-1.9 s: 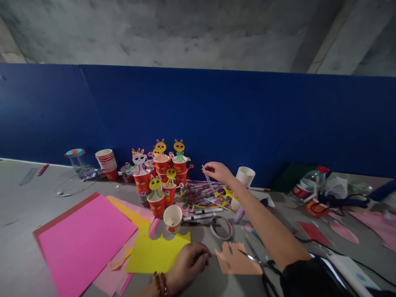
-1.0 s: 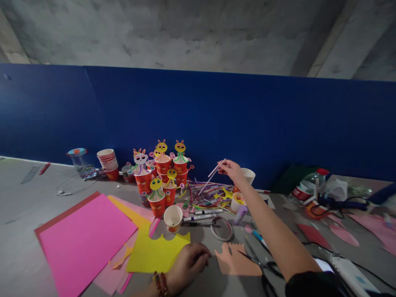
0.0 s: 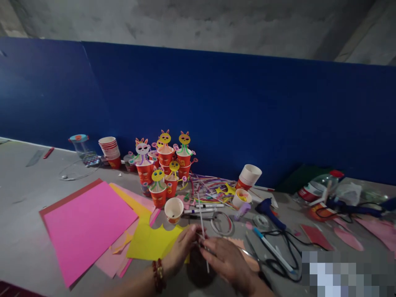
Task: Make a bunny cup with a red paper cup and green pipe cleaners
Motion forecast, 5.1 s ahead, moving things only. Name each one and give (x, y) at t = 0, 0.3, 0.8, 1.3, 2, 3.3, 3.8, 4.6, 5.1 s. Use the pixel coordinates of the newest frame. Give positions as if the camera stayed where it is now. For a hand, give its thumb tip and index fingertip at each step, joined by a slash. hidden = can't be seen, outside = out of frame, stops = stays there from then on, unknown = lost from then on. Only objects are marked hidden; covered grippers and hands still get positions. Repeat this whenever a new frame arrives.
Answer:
pale pink straw: (203, 233) (197, 235) (194, 232) (195, 227) (195, 228) (195, 230) (194, 231) (202, 228) (208, 234)
green straws: hidden hidden hidden hidden hidden hidden (219, 172) (222, 228) (218, 241)
small pink paper scrap: hidden hidden hidden hidden (203, 187) (219, 177) (206, 186) hidden hidden
left hand: (195, 226)/(205, 231) (200, 229)/(202, 231) (200, 231)/(200, 235) (199, 229)/(199, 234) (199, 230)/(199, 234) (200, 230)/(200, 234) (200, 230)/(200, 234) (211, 236)/(211, 231) (222, 242)/(214, 246)
right hand: (209, 258)/(195, 254) (206, 287)/(190, 280) (194, 197)/(191, 196) (185, 196)/(184, 190) (204, 187)/(204, 184) (223, 179)/(221, 179) (223, 175)/(223, 171) (228, 233)/(224, 227) (227, 253)/(222, 248)

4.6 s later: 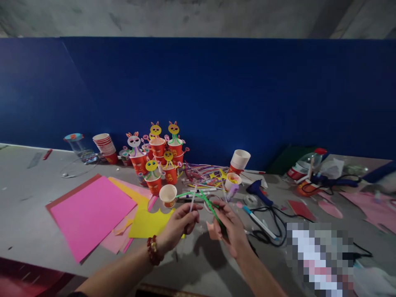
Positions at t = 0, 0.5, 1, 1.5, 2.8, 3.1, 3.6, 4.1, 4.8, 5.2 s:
pale pink straw: (191, 206) (195, 210) (196, 214) (203, 218) (205, 215) (205, 212) (211, 208) (207, 211) (202, 209) (201, 210)
green straws: (209, 205) (204, 215) (204, 216) (207, 217) (205, 223) (207, 223) (214, 222) (218, 224) (209, 220) (210, 223)
left hand: (198, 211)/(201, 208) (207, 214)/(202, 219) (207, 219)/(202, 220) (207, 224)/(202, 230) (208, 227)/(204, 231) (209, 219)/(207, 225) (214, 216)/(213, 221) (217, 221)/(213, 221) (210, 217)/(208, 215) (212, 219)/(207, 216)
right hand: (214, 208)/(212, 204) (212, 223)/(209, 221) (210, 225)/(209, 225) (212, 223)/(210, 222) (209, 223)/(211, 226) (212, 217)/(214, 222) (220, 215)/(222, 221) (217, 215)/(216, 220) (216, 220)/(210, 220) (215, 220)/(214, 229)

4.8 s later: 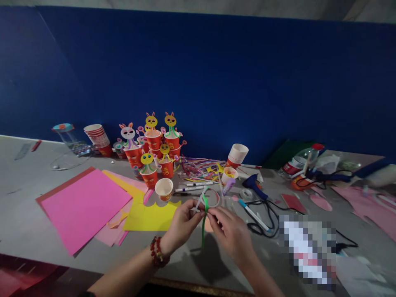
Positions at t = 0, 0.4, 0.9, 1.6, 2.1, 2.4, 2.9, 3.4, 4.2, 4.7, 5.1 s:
pale pink straw: (199, 203) (197, 204) (187, 203) (183, 197) (178, 193) (176, 190) (185, 205) (195, 204) (197, 207) (194, 206) (189, 201)
green straws: (205, 214) (206, 217) (195, 211) (197, 211) (194, 210) (196, 210) (202, 218) (200, 220) (199, 220) (197, 219) (193, 216)
left hand: (206, 212)/(204, 209) (208, 213)/(203, 210) (197, 209)/(195, 206) (192, 201)/(192, 198) (187, 199)/(184, 200) (184, 198)/(182, 199) (181, 212)/(189, 212) (204, 216)/(201, 221) (203, 215)/(203, 218) (201, 213)/(200, 218) (196, 208)/(193, 213)
right hand: (212, 215)/(206, 214) (211, 215)/(210, 223) (226, 202)/(224, 208) (216, 211)/(214, 217) (223, 208)/(227, 220) (214, 220)/(211, 218) (213, 204)/(210, 206) (201, 205)/(198, 205) (199, 206)/(198, 209) unknown

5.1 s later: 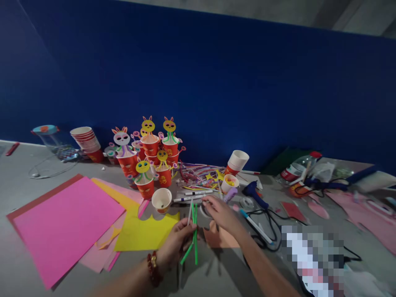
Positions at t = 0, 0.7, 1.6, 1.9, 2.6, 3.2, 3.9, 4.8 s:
pale pink straw: (189, 215) (189, 216) (189, 215) (188, 212) (186, 214) (187, 213) (181, 208) (183, 208)
green straws: (195, 233) (195, 232) (194, 230) (194, 229) (192, 229) (193, 230) (188, 223) (189, 224)
paper cup with yellow pieces: (230, 184) (230, 184) (230, 184) (230, 184) (230, 184) (230, 184) (243, 213) (241, 191)
left hand: (197, 223)/(194, 229) (198, 225)/(193, 230) (199, 224)/(193, 228) (197, 222)/(191, 226) (195, 220)/(190, 224) (196, 222)/(191, 226) (191, 215)/(187, 220) (193, 217)/(188, 221)
right hand: (205, 202)/(201, 201) (192, 175)/(196, 171) (199, 184)/(200, 179) (205, 166)/(206, 162) (209, 188)/(208, 182) (227, 200)/(222, 195) (246, 215)/(236, 198) (206, 180)/(200, 176)

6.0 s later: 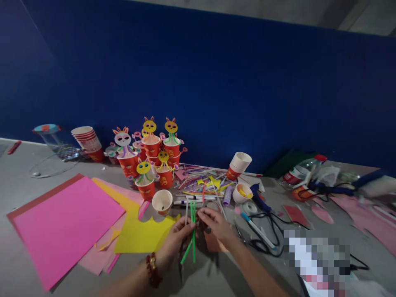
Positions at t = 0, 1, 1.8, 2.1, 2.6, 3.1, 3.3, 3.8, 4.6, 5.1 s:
pale pink straw: (186, 216) (195, 226) (198, 229) (198, 231) (198, 232) (193, 224) (192, 224) (189, 225) stops
green straws: (193, 230) (201, 242) (203, 240) (204, 240) (204, 241) (199, 235) (199, 234) (197, 232) (193, 228) (195, 229)
black-handled scissors: (244, 243) (244, 243) (244, 243) (244, 243) (244, 243) (247, 245) (246, 245) (253, 250) (209, 242) (212, 241)
left hand: (196, 222)/(192, 227) (204, 236)/(201, 241) (207, 244)/(205, 247) (207, 245)/(206, 251) (208, 246)/(202, 250) (203, 238)/(202, 244) (204, 237)/(200, 243) (201, 233)/(198, 239) (198, 230)/(195, 235) (200, 231)/(199, 237)
right hand: (198, 211)/(195, 218) (201, 225)/(204, 231) (205, 222)/(205, 225) (207, 221)/(208, 224) (205, 222)/(205, 224) (253, 249)/(253, 242) (256, 259)/(256, 248) (265, 262)/(266, 261) (193, 260)/(204, 247) (192, 260)/(203, 251)

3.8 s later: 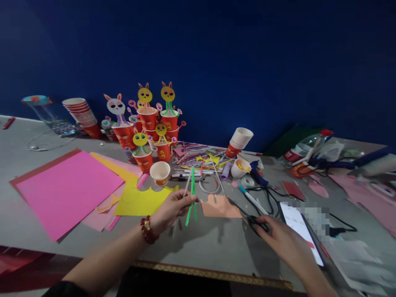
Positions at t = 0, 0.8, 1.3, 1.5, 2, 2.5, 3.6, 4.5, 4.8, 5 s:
pale pink straw: (186, 190) (182, 189) (184, 189) (185, 189) (184, 187) (187, 188) (188, 190) (178, 190) stops
black-handled scissors: (247, 217) (204, 207) (207, 206) (208, 209) (222, 210) (214, 245) (217, 245) (203, 239) (205, 239) (208, 240)
left hand: (197, 195)/(194, 202) (194, 193)/(191, 199) (196, 193)/(195, 200) (196, 193)/(192, 199) (196, 193)/(190, 198) (198, 198)/(191, 201) (199, 204)/(194, 208) (193, 197)/(191, 201) stops
right hand: (258, 225)/(258, 224) (188, 218)/(200, 209) (188, 218)/(199, 212) (187, 218)/(199, 213) (215, 222)/(215, 219) (219, 263)/(224, 256) (209, 264)/(224, 243) (206, 258)/(213, 249) (207, 257)/(216, 245) (203, 260)/(218, 242)

